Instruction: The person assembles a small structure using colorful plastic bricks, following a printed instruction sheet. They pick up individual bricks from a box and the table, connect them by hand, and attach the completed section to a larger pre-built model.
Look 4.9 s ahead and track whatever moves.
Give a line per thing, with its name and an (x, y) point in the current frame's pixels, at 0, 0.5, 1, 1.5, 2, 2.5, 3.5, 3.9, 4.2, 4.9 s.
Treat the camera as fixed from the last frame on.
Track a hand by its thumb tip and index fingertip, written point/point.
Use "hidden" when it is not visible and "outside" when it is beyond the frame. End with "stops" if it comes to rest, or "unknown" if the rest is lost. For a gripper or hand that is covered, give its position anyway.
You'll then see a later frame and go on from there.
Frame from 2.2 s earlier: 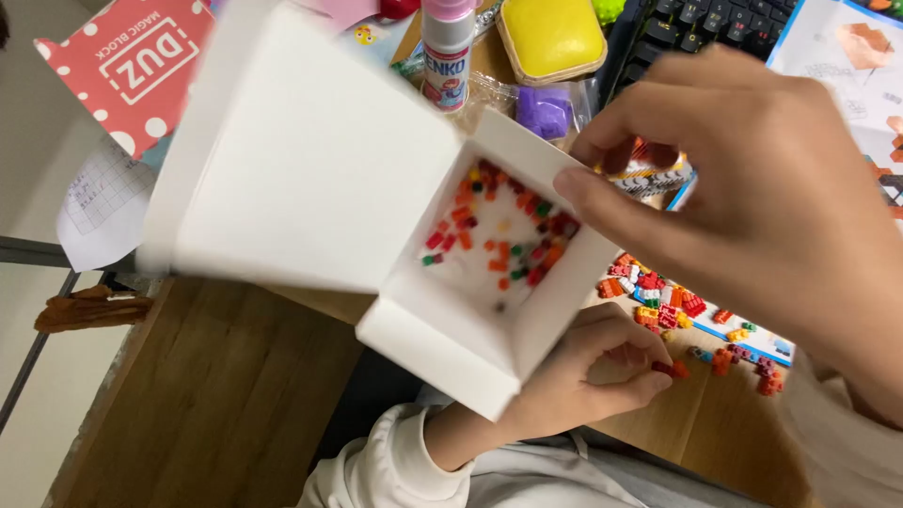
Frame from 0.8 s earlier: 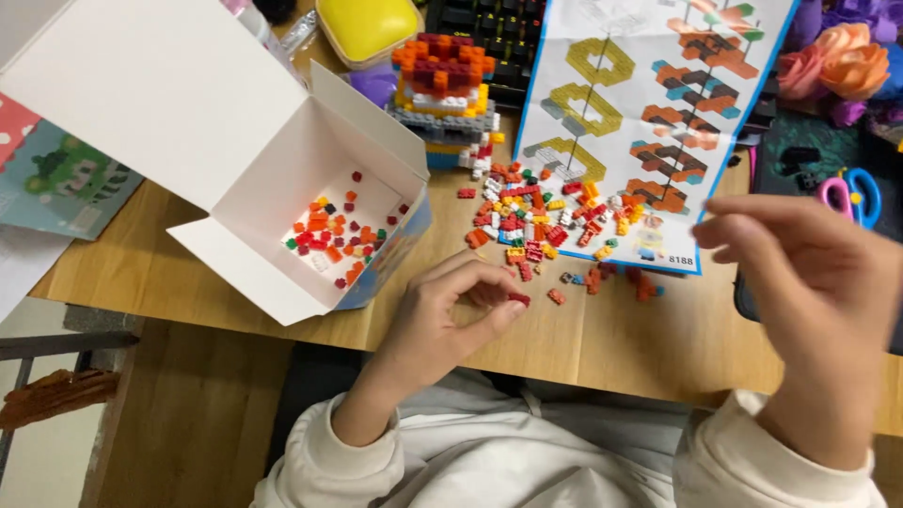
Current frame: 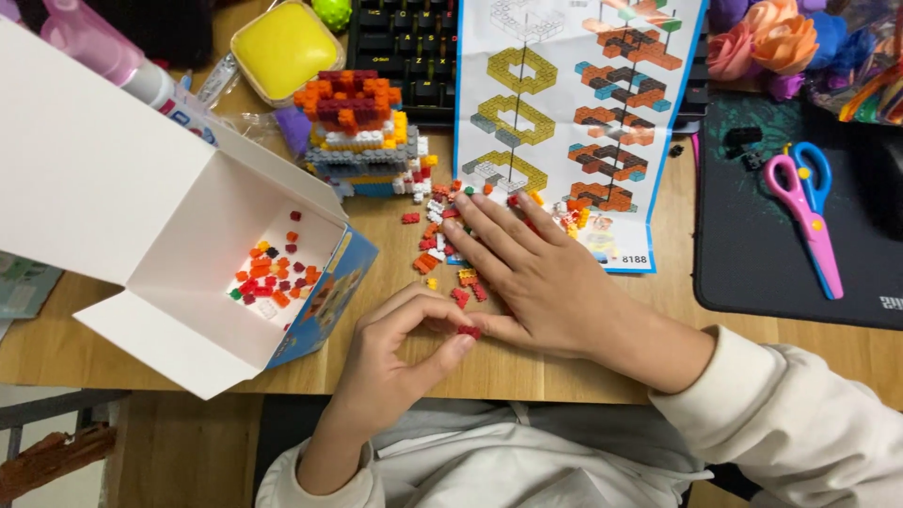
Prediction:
small dark red brick: (468, 332) (466, 335) (458, 312) (504, 318) (553, 325) (605, 332) (597, 329) (571, 328) stops
left hand: (469, 334)/(466, 328) (475, 329)/(474, 336) (473, 322)/(473, 322) (473, 288)/(470, 284) (647, 385)/(649, 373) (625, 387)/(630, 374) (607, 375)/(616, 355) (576, 363)/(600, 334) (542, 381)/(564, 334) (334, 332)/(119, 395)
right hand: (458, 321)/(444, 225) (473, 302)/(459, 221) (522, 257)/(508, 250) (699, 301)/(695, 293) (645, 387)/(653, 363) (623, 369)/(629, 356) (625, 375)/(623, 363) (619, 363)/(613, 356) (635, 359)/(625, 352) (691, 363)/(692, 326)

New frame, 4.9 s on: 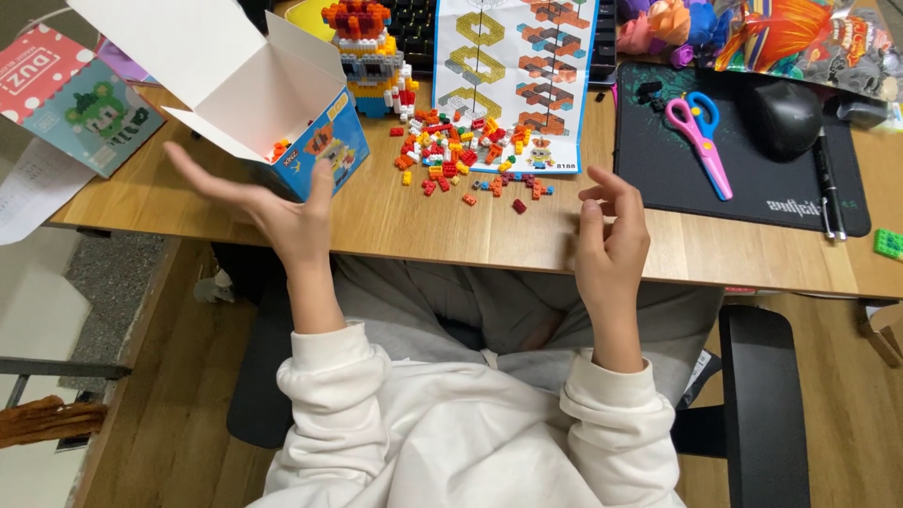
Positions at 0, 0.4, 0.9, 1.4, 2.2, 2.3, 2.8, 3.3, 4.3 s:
open blue cardboard brick box: (289, 124) (291, 120) (247, 158) (375, 169) (270, 144) (261, 142) stops
left hand: (323, 157)/(171, 152) (332, 147)/(190, 123) (331, 180)/(220, 164) (382, 212)/(279, 171) (324, 179)/(164, 182) (315, 180)/(172, 174) (303, 172)/(204, 161) (411, 177)/(389, 122) (442, 170)/(432, 133)
right hand: (595, 204)/(593, 172) (582, 202)/(572, 180) (574, 203)/(565, 184) (568, 203)/(556, 190) (561, 206)/(550, 198) (561, 206)/(550, 198) (559, 204)/(547, 195) (591, 166)/(598, 147) (579, 125)/(584, 121)

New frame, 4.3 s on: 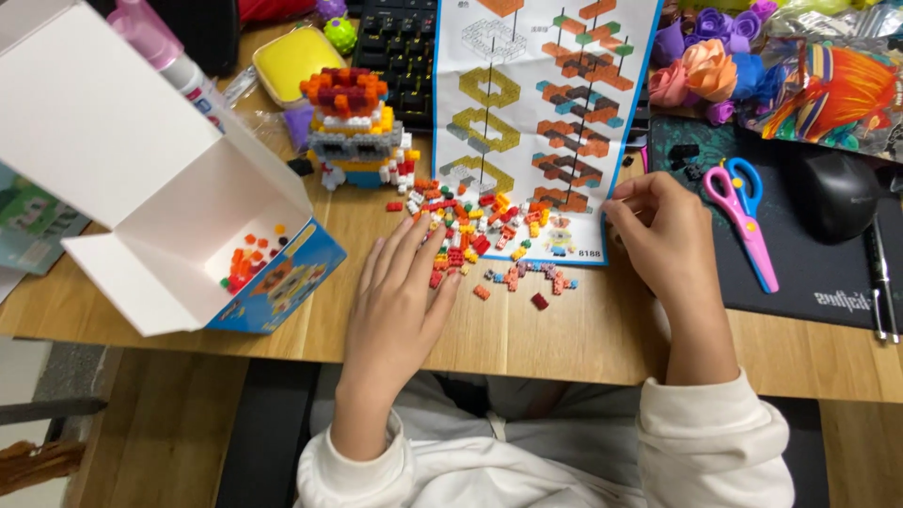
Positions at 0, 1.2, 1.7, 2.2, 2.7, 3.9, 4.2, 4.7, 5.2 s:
printed instruction sheet: (536, 120) (558, 127) (547, 127) (553, 120) stops
left hand: (456, 277)/(443, 227) (415, 276)/(401, 212) (407, 282)/(390, 208) (413, 280)/(415, 216) (417, 281)/(415, 218) (419, 293)/(414, 226) (418, 292)/(412, 227) (420, 286)/(412, 222) (470, 279)/(472, 238)
right hand: (612, 206)/(617, 201) (643, 189)/(649, 186) (633, 190)/(643, 179) (637, 240)/(629, 219) (632, 249)/(628, 222) (360, 149)/(369, 86) (369, 144)/(373, 78) (450, 206)/(450, 79) (555, 307)/(563, 283)

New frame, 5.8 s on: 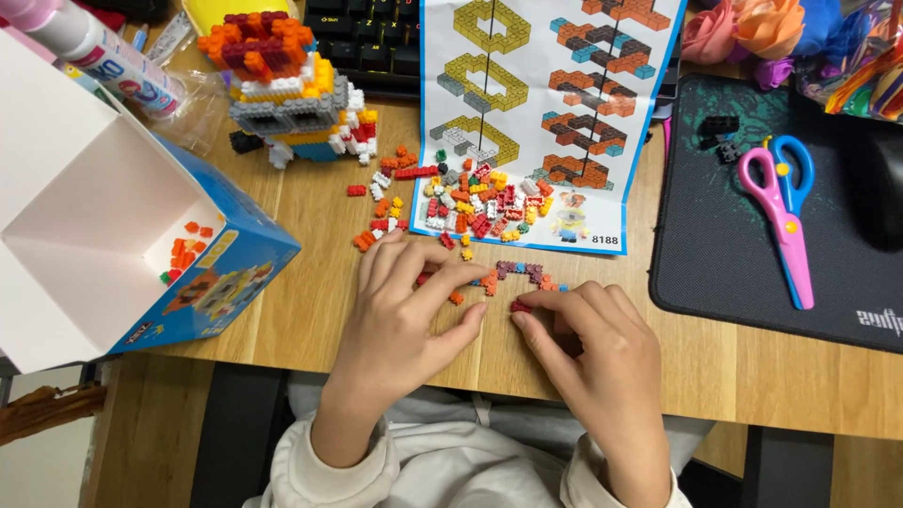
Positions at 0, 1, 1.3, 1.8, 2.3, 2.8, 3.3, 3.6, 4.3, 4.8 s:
left hand: (480, 298)/(482, 274) (478, 305)/(477, 263) (447, 315)/(457, 257) (452, 300)/(459, 273) (479, 296)/(473, 269) (479, 298)/(477, 279) (464, 305)/(468, 261) (461, 305)/(466, 264) (463, 312)/(471, 268) (478, 314)/(504, 291)
right hand: (519, 316)/(524, 304) (531, 319)/(531, 288) (590, 307)/(580, 295) (575, 297)/(573, 281) (586, 299)/(582, 283) (585, 297)/(580, 282) (582, 292)/(578, 275) (584, 292)/(583, 270) (534, 316)/(536, 285) (519, 325)/(508, 309)

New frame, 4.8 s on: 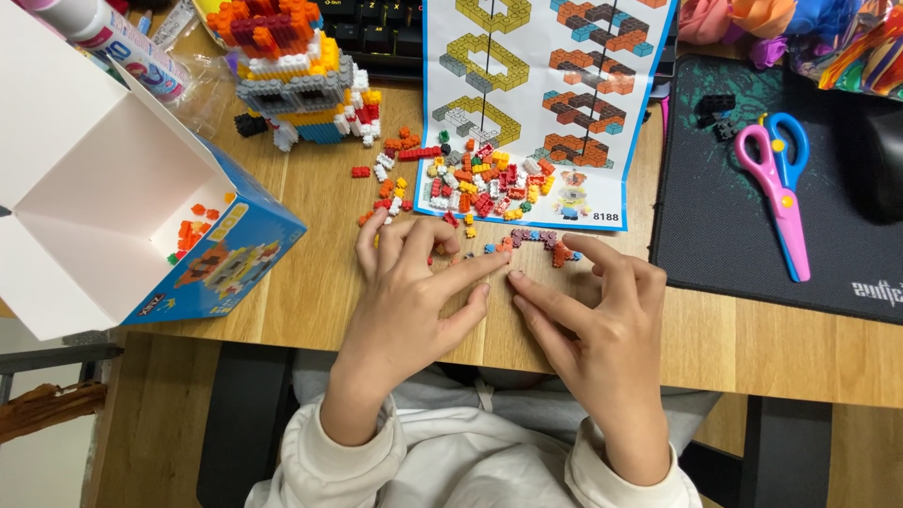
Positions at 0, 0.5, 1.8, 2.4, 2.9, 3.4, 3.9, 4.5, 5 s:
small orange, maroon and blue brick section: (533, 241) (528, 244) (515, 242) (510, 242) (507, 241) (503, 240) (504, 242) (494, 276) (494, 276)
left hand: (482, 285)/(508, 260) (479, 281)/(504, 267) (478, 280)/(500, 265) (479, 280)/(499, 267) (480, 280)/(500, 268) (480, 280)/(500, 265) (480, 281)/(500, 266) (477, 286)/(495, 271) (452, 278)/(447, 257)
right hand: (522, 294)/(512, 277) (524, 290)/(526, 277) (519, 267)/(518, 252) (518, 266)/(517, 251) (517, 266)/(518, 251) (518, 266)/(520, 251) (513, 261)/(524, 259) (519, 183)/(523, 163) (526, 183)/(536, 169)

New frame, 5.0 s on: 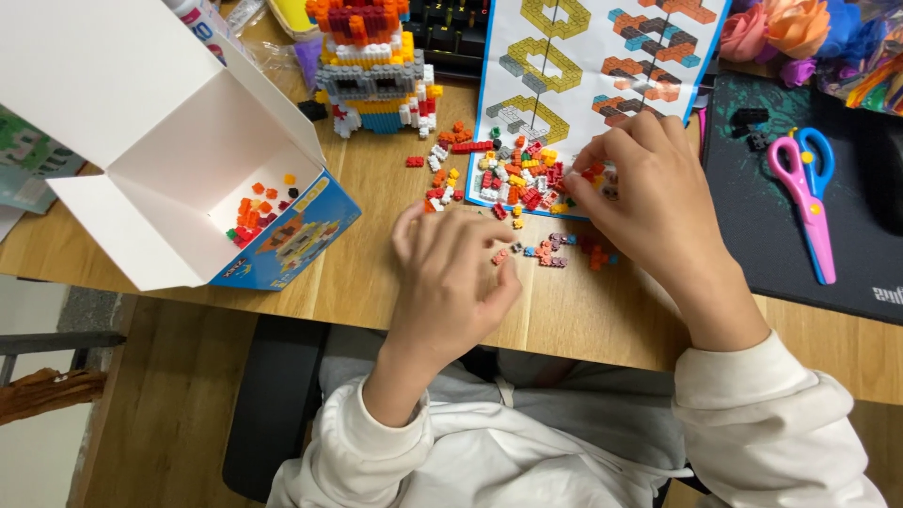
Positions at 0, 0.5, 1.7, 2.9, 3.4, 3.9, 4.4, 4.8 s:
tiny white brick: hidden hidden hidden (506, 135) (455, 197) (434, 194) (409, 189) (404, 197)
left hand: (507, 259)/(506, 238) (421, 207)/(420, 172) (450, 208)/(460, 180) (405, 209)/(422, 160) (461, 200)/(460, 176) (441, 201)/(432, 200) (409, 199)/(409, 190) (391, 197)/(419, 196)
right hand: (573, 177)/(583, 165) (534, 168)/(532, 153) (494, 156)/(498, 157) (512, 129)/(510, 132) (465, 186)/(462, 187) (626, 156)/(609, 145) (570, 185)/(551, 171) (509, 210)/(476, 191)

